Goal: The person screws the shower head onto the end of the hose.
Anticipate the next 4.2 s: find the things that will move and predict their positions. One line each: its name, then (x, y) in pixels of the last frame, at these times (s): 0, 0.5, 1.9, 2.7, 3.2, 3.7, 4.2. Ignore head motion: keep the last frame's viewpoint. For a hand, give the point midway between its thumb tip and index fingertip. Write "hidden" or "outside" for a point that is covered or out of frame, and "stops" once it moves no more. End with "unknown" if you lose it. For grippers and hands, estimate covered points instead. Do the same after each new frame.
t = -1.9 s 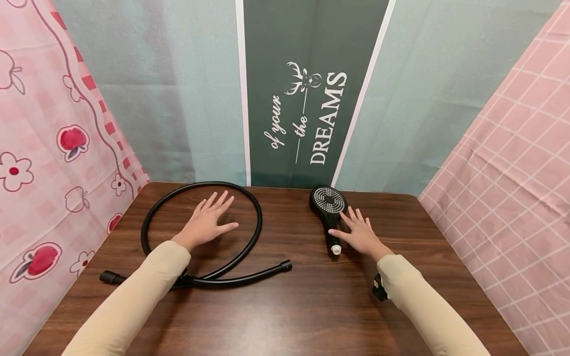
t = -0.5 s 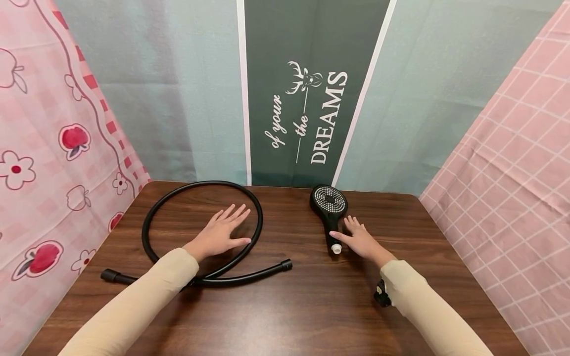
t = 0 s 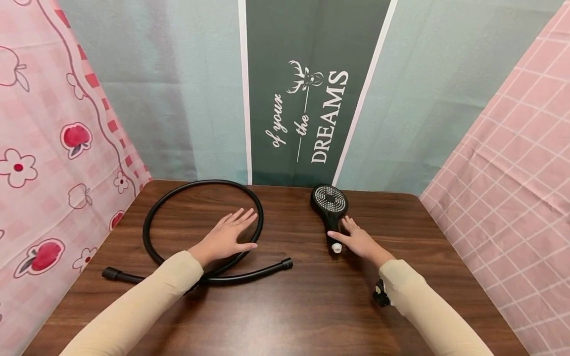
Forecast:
left hand: (261, 232) (271, 238) (283, 254) (288, 263) (289, 263) (290, 264) (292, 267)

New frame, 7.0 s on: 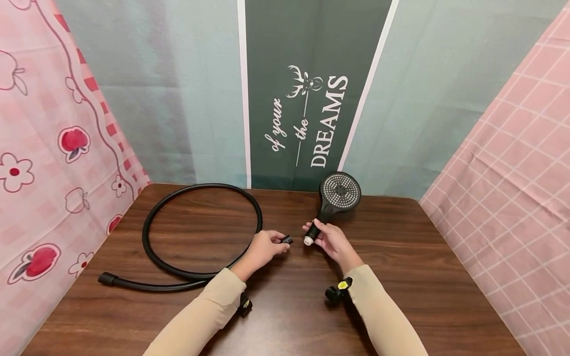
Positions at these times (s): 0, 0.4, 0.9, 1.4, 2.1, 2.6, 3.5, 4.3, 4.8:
black handheld shower head: (334, 203) (346, 192) (354, 185) (357, 182) (358, 182) (350, 184) (346, 185) stops
left hand: (294, 246) (293, 239) (291, 231) stops
right hand: (318, 222) (323, 213) (323, 205) (324, 201) (323, 201) (317, 202) (313, 203) stops

